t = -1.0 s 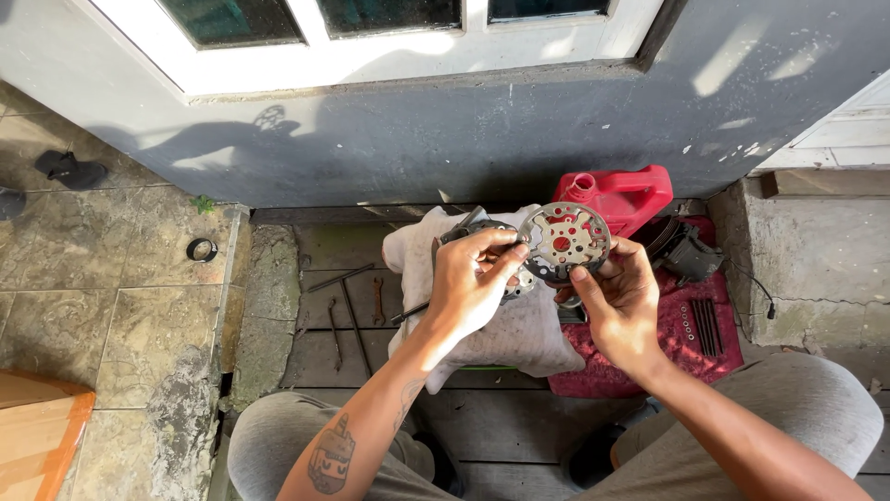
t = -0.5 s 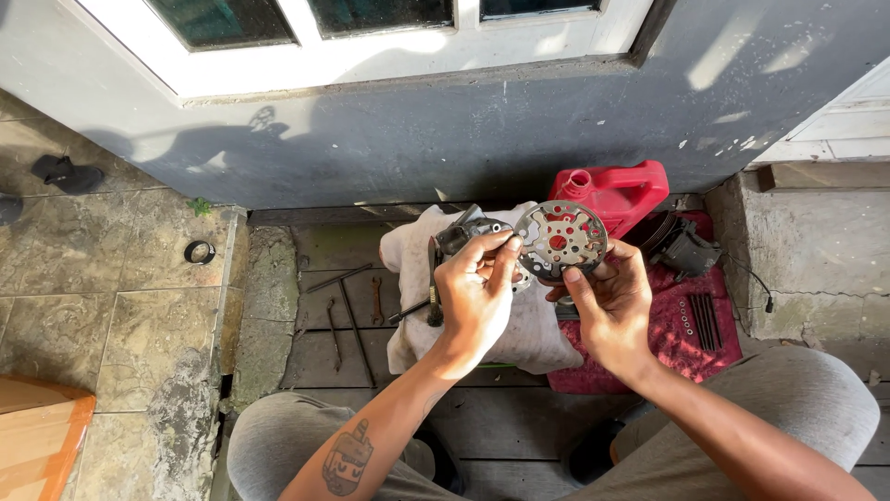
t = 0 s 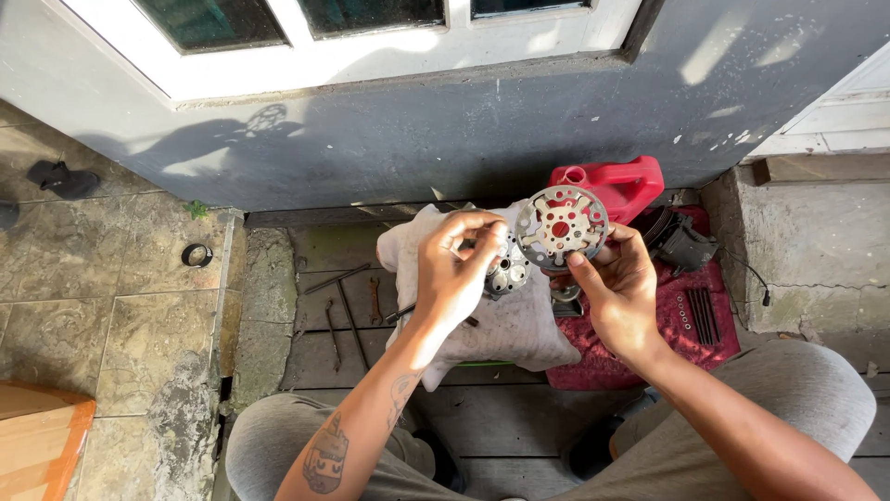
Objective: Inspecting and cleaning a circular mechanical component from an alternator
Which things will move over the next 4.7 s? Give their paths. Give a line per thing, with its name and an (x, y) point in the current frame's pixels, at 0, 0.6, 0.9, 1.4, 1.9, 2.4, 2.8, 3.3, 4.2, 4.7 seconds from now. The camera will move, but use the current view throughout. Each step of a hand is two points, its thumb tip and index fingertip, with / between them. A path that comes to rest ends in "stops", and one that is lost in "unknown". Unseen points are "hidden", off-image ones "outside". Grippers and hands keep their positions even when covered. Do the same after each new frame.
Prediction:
round perforated metal plate: (562, 228) (550, 236) (545, 245) (543, 246) (546, 242) (560, 227) (558, 228) (538, 255) (542, 255) (547, 252)
left hand: (500, 233)/(499, 223) (507, 240)/(510, 238) (503, 235)/(509, 227) (505, 238)/(506, 251) (499, 234)/(501, 215) (479, 225)/(493, 228) (506, 245)/(507, 231) (505, 243)/(507, 228) (509, 244)/(516, 224) (513, 245)/(518, 216)
right hand: (574, 256)/(596, 230) (564, 266)/(583, 238) (561, 272)/(573, 237) (561, 273)/(568, 234) (560, 267)/(567, 235) (571, 250)/(585, 223) (567, 254)/(583, 226) (561, 280)/(564, 246) (562, 262)/(547, 241) (567, 271)/(555, 231)

